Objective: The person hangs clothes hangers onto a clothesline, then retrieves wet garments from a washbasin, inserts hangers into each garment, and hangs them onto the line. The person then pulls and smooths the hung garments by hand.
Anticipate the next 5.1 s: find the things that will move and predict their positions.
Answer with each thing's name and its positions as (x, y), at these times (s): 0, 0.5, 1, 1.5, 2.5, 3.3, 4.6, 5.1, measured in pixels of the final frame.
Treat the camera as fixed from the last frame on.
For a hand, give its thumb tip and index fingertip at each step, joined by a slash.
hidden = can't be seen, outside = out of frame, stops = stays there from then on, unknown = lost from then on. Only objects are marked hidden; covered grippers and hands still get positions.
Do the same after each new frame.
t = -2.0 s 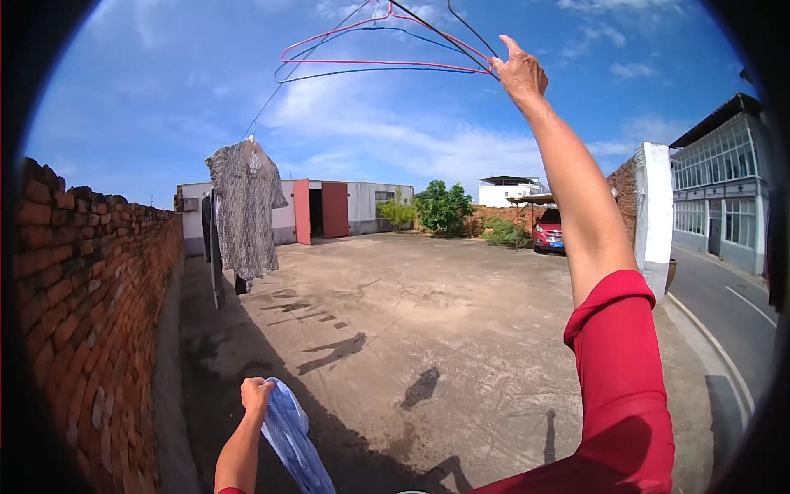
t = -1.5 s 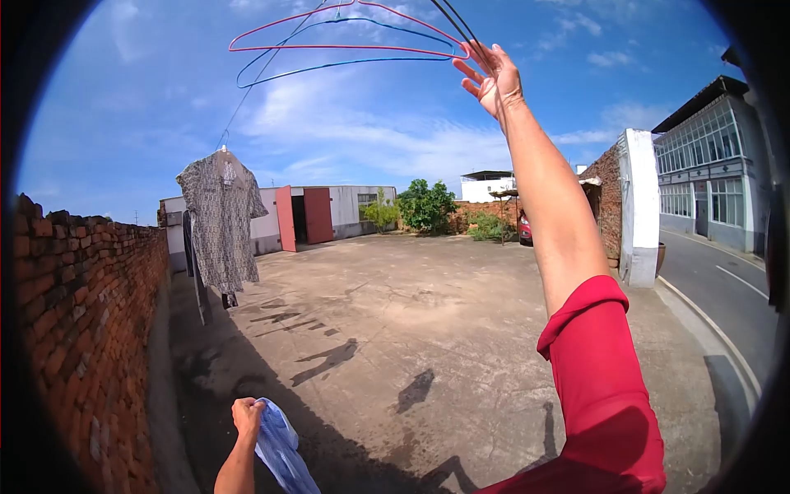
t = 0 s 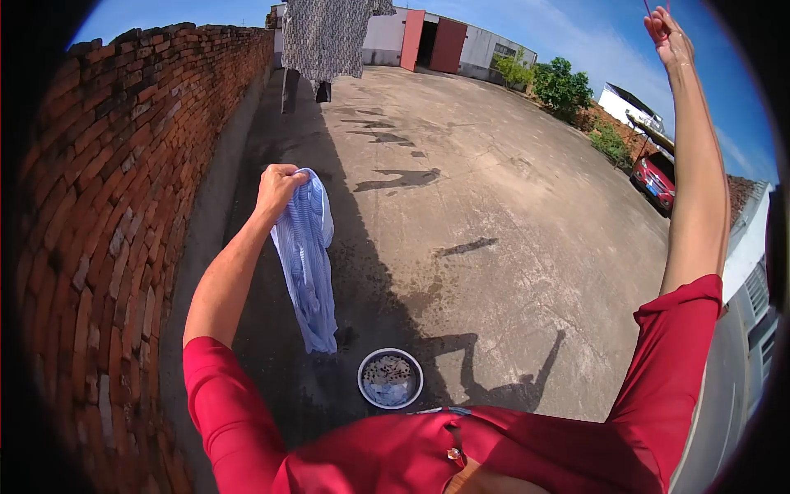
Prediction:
blue striped shirt: (305, 253) (320, 247) (343, 257) (372, 275) (385, 291) (379, 235) (396, 277) (480, 341)
pink hanger: (649, 10) (474, 174) (426, 205) (484, 230) (437, 262) (454, 254) (477, 328) (575, 397)
left hand: (305, 177)/(302, 180) (331, 169)/(329, 175) (309, 214)/(308, 207) (346, 216)/(346, 222) (443, 208)/(450, 218) (448, 259)/(447, 252) (381, 197)/(393, 209) (422, 260)/(423, 243)
right hand: (664, 12)/(657, 8) (495, 158)/(483, 160) (427, 201)/(429, 205) (486, 231)/(483, 231) (434, 248)/(425, 243) (466, 228)/(445, 230) (512, 324)/(508, 320) (596, 382)/(592, 367)

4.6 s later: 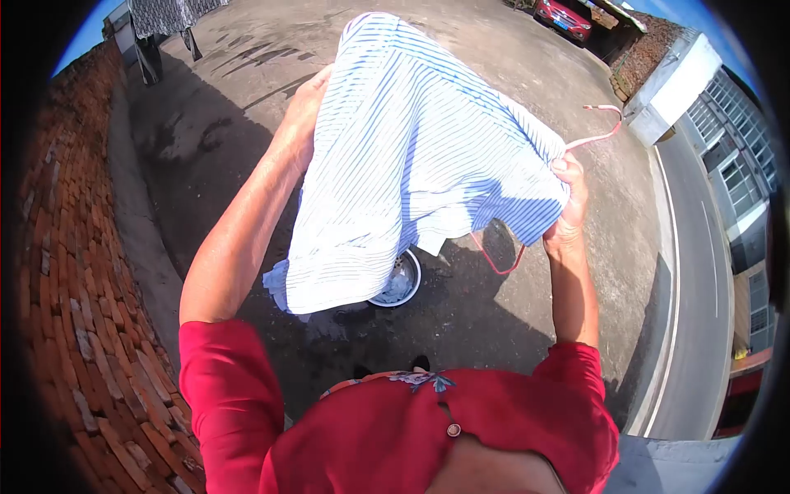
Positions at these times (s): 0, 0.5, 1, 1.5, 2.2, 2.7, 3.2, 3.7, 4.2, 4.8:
blue striped shirt: (407, 154) (540, 187) (617, 213) (611, 234) (560, 216) (527, 199) (446, 140) (399, 180) (423, 148) (395, 170)
pink hanger: (543, 173) (633, 207) (674, 250) (667, 250) (643, 243) (597, 210) (578, 142) (381, 91) (348, 14) (433, 42)
left hand: (352, 68)/(361, 82) (456, 115)/(438, 98) (580, 152)/(571, 135) (574, 183)/(571, 190) (426, 144)/(422, 149) (545, 144)/(519, 97) (510, 42)/(493, 39) (273, 86)/(260, 88) (308, 69)/(293, 93) (347, 74)/(331, 68)
right hand: (554, 161)/(547, 158) (640, 201)/(631, 187) (681, 239)/(679, 235) (680, 238)/(676, 229) (656, 226)/(653, 219) (603, 183)/(589, 165) (475, 167)/(465, 174) (513, 54)/(507, 58) (468, 186)/(459, 142) (483, 65)/(482, 64)

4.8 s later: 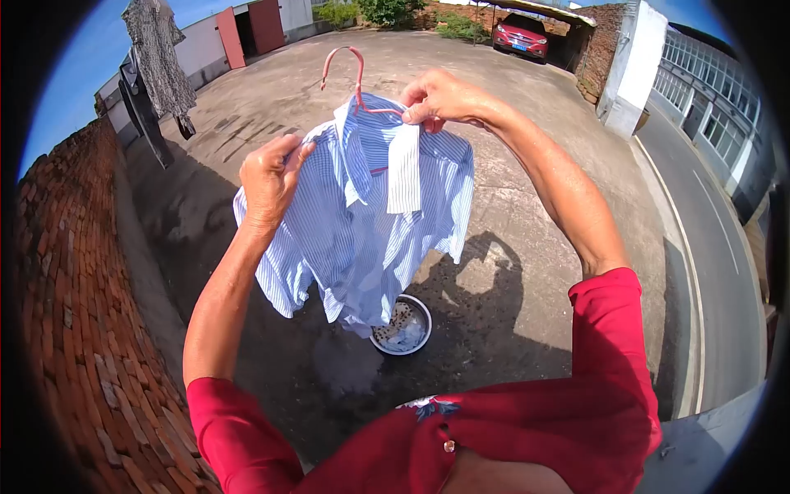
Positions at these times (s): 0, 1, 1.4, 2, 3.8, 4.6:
blue striped shirt: (358, 210) (380, 184) (398, 196) (385, 197) (571, 255) (601, 241)
pink hanger: (364, 111) (355, 90) (362, 83) hidden hidden (656, 142)
left hand: (311, 148)/(300, 145) (299, 144)/(293, 139) (362, 119)/(348, 87) (365, 36)/(354, 28) (612, 127)/(599, 89) (497, 223)/(489, 209)
right hand: (404, 117)/(406, 116) (459, 110)/(462, 108) (457, 105)/(466, 109) (430, 235)/(444, 218) (653, 218)/(653, 212) (730, 160)/(733, 147)

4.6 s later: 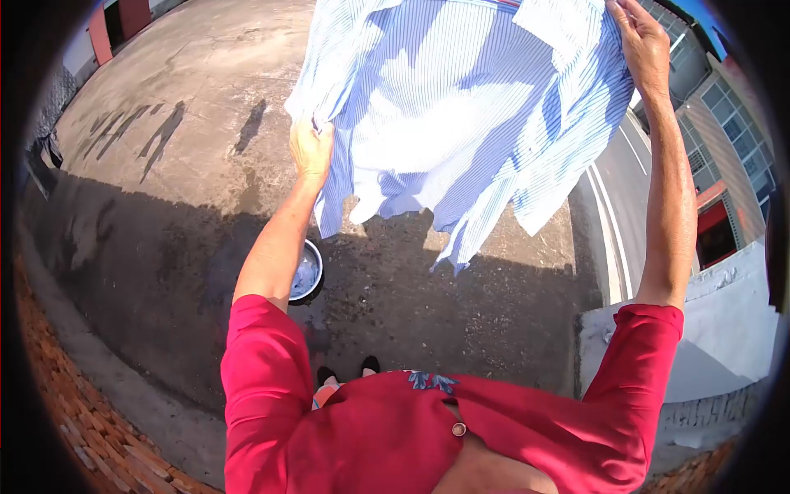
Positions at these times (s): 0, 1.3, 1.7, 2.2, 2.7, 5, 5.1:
blue striped shirt: (444, 111) (415, 33) (409, 27) (165, 141) (132, 78) (102, 142) (102, 142)
pink hanger: (506, 4) outside hidden hidden hidden hidden hidden
left hand: (325, 124)/(315, 111) (314, 259)/(309, 204) unknown
right hand: (614, 17)/(618, 7) outside outside outside outside (189, 130)/(190, 122) (251, 153)/(250, 147)

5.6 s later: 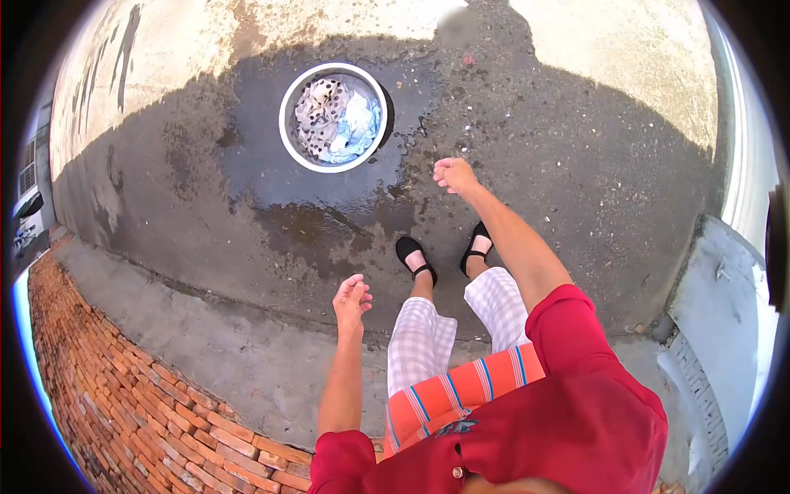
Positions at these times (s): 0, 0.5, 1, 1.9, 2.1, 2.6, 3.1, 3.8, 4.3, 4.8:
metal washbasin: (333, 117) (340, 120) (416, 139) (454, 155) stops
polka dot garment: (318, 114) (318, 114) (318, 114) (432, 148) (438, 136) (447, 149) (462, 143) (467, 153) (446, 160) (449, 154)
left hand: (362, 282)/(361, 277) (366, 240)/(367, 237) (388, 205)/(389, 200) (409, 196)/(408, 190) (428, 169)/(418, 154) (439, 193)/(437, 192) (443, 163)/(441, 158) (424, 180)/(425, 169) (442, 190)/(441, 182) (457, 180)/(455, 180)
right hand: (435, 168)/(435, 164) (377, 137)/(382, 137) (468, 148)/(471, 150) (459, 122)/(460, 118) (493, 133)/(493, 133) (465, 130)/(465, 132) (508, 158)/(508, 146) (532, 172)/(531, 164) (462, 157)/(463, 147) (482, 205)/(477, 191)

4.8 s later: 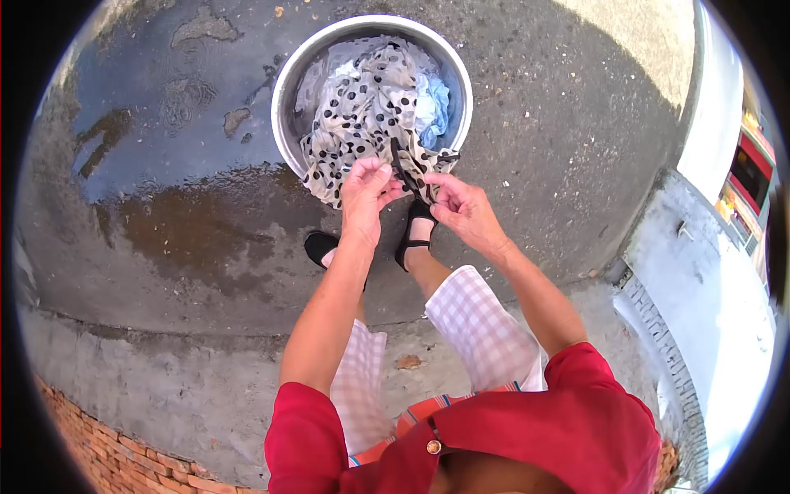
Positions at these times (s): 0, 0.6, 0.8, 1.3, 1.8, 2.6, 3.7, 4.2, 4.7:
polka dot garment: (370, 130) (355, 188) (343, 189) (357, 167) (420, 129) (375, 92) hidden hidden hidden
left hand: (387, 168)/(382, 167) (300, 269)/(313, 254) (296, 286)/(296, 277) (265, 239)/(260, 231) (409, 117)/(392, 103) (352, 110)/(333, 94) unknown
right hand: (437, 212)/(426, 187) (389, 287)/(376, 275) (385, 171)/(386, 151) (514, 101)/(511, 104) (454, 168)/(438, 147) (420, 60)/(419, 52) unknown

